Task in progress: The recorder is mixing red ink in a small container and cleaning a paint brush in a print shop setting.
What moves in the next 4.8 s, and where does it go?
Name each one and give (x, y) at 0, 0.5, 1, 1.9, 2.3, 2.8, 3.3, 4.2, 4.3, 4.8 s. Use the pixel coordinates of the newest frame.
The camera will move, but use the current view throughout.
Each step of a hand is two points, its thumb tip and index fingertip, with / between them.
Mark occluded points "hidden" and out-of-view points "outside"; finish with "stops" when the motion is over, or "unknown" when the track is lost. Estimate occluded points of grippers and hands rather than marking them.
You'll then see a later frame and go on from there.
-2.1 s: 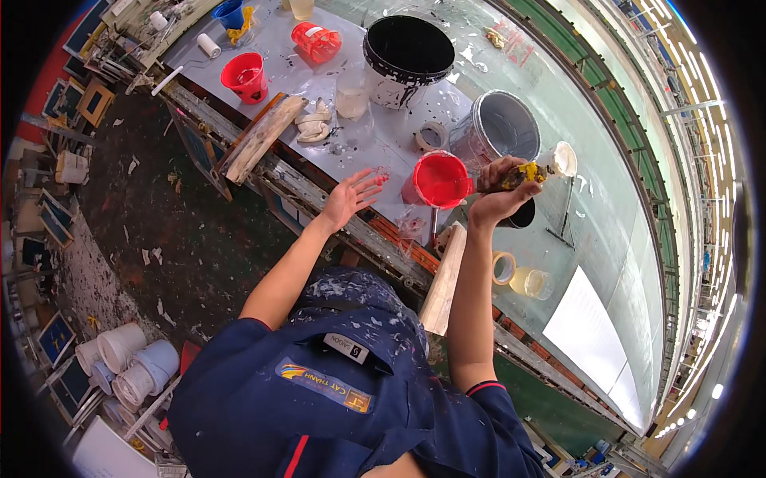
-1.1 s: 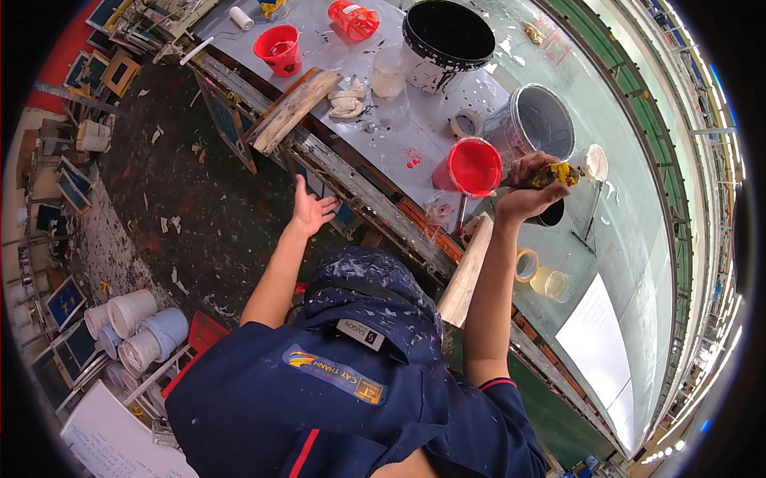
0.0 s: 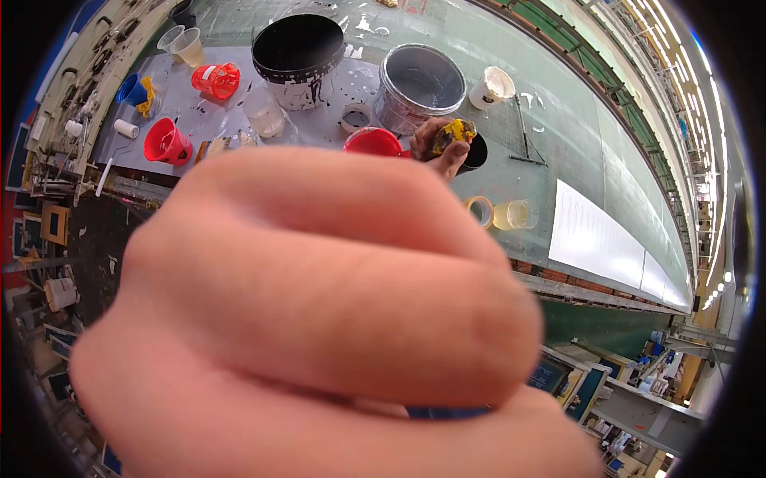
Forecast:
long ink spatula with yellow-stained handle: (438, 141) (414, 139) (430, 144) (419, 126) (409, 134) (420, 131) (458, 122) (434, 108) (413, 95) (363, 100)
left hand: (414, 475)/(352, 388) (415, 328)/(347, 257) (329, 316)/(306, 281) (388, 185)/(343, 153) (393, 178)/(345, 149) (388, 179)/(348, 151) (389, 182)/(351, 153) (392, 178)/(347, 150) (392, 180)/(349, 151) (388, 183)/(346, 151)
right hand: (469, 151)/(428, 132) (453, 142)/(410, 126) (462, 148)/(422, 129) (500, 119)/(431, 102) (484, 129)/(423, 109) (518, 120)/(442, 97) (634, 137)/(530, 82) (496, 79)/(462, 78) (472, 68)/(427, 63) (410, 27)/(361, 99)

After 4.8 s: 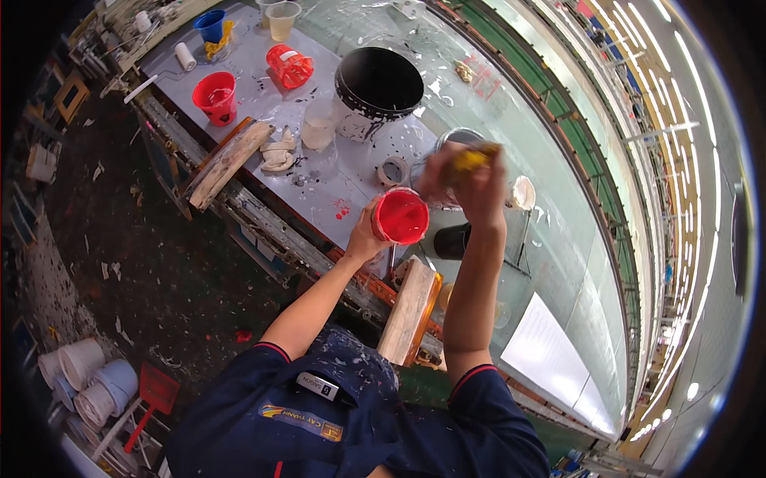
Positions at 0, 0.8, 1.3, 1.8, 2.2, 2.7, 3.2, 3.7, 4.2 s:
long ink spatula with yellow-stained handle: (445, 177) (465, 172) (493, 198) (493, 221) (457, 241) (450, 253) (423, 216) (491, 161) (464, 195)
right hand: (514, 142)/(443, 175) (543, 134)/(499, 168) (577, 189)/(522, 191) (575, 227)/(525, 197) (528, 273)/(491, 224) (479, 287)/(464, 259) (461, 181)/(452, 206) (536, 163)/(512, 165) (530, 187)/(501, 179)

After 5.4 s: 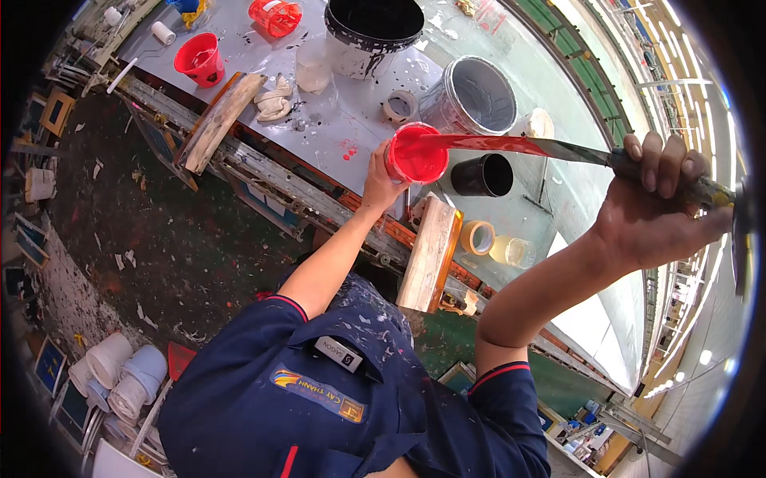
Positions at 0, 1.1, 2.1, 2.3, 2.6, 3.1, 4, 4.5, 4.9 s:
long ink spatula with yellow-stained handle: (580, 153) (589, 151) (424, 195) stops
small black plastic cup: (482, 176) (482, 176) (482, 176) (493, 181) (503, 176) (484, 156) (467, 155) stops
right hand: (733, 250)/(688, 173) (730, 219)/(695, 167) (521, 189)/(519, 196) (494, 188)/(493, 192) (508, 186)/(511, 179) (500, 145)/(498, 128) (490, 138)/(489, 135) (481, 133)/(480, 135) (482, 135)/(481, 137)

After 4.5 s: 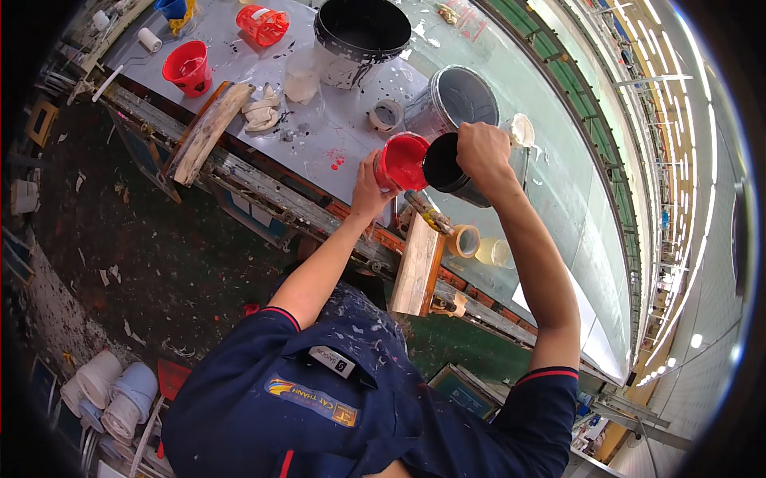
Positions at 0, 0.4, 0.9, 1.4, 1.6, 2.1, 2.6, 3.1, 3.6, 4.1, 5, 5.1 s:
long ink spatula with yellow-stained handle: (419, 203) (419, 203) (419, 203) (419, 203) (422, 212) (516, 146) (505, 140) (502, 138) (482, 143) (483, 145) (474, 165) (482, 164)
small black plastic cup: (452, 167) (453, 168) (457, 174) (481, 180) stops
right hand: (468, 141)/(467, 143) (469, 143)/(467, 145) (480, 180)/(482, 169) (448, 200)/(469, 167) (400, 218)/(406, 191) (589, 171)/(531, 133) (585, 166)/(521, 128) (569, 159)/(513, 123) (520, 152)/(483, 129) (528, 155)/(482, 135) (501, 180)/(460, 151) (520, 179)/(473, 150)

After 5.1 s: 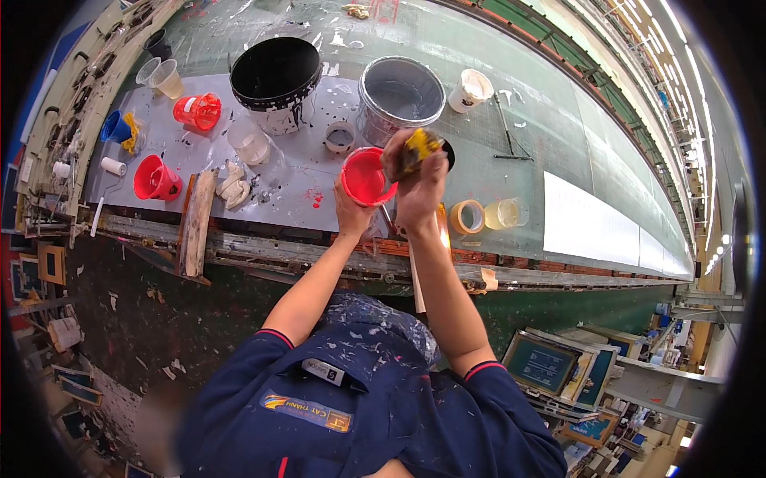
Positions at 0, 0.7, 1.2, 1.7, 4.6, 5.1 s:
long ink spatula with yellow-stained handle: (405, 161) (430, 146) (357, 147) (343, 148) (337, 140) (342, 144)
left hand: (389, 202)/(343, 170) (396, 199)/(356, 164) (361, 189)/(349, 173) (362, 195)/(349, 176) unknown
right hand: (447, 157)/(400, 147) (424, 121)/(419, 133) (361, 128)/(369, 152) (357, 129)/(364, 151) (354, 132)/(358, 148) (355, 135)/(361, 152)

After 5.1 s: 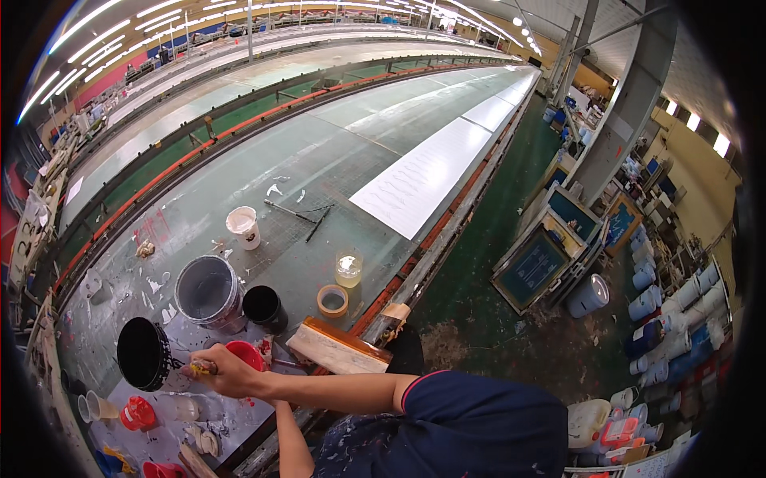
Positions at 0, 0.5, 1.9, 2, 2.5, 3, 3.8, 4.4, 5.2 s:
long ink spatula with yellow-stained handle: (206, 368) (210, 359) (214, 376) (208, 376) (215, 372) (203, 371) (206, 365) (205, 364) (223, 368)
right hand: (189, 371)/(203, 372) (191, 362)/(208, 365) (202, 382)/(215, 382) (193, 382)/(211, 382) (192, 378)/(213, 378) (185, 374)/(207, 376) (187, 369)/(202, 371) (189, 367)/(207, 370) (200, 373)/(220, 375)

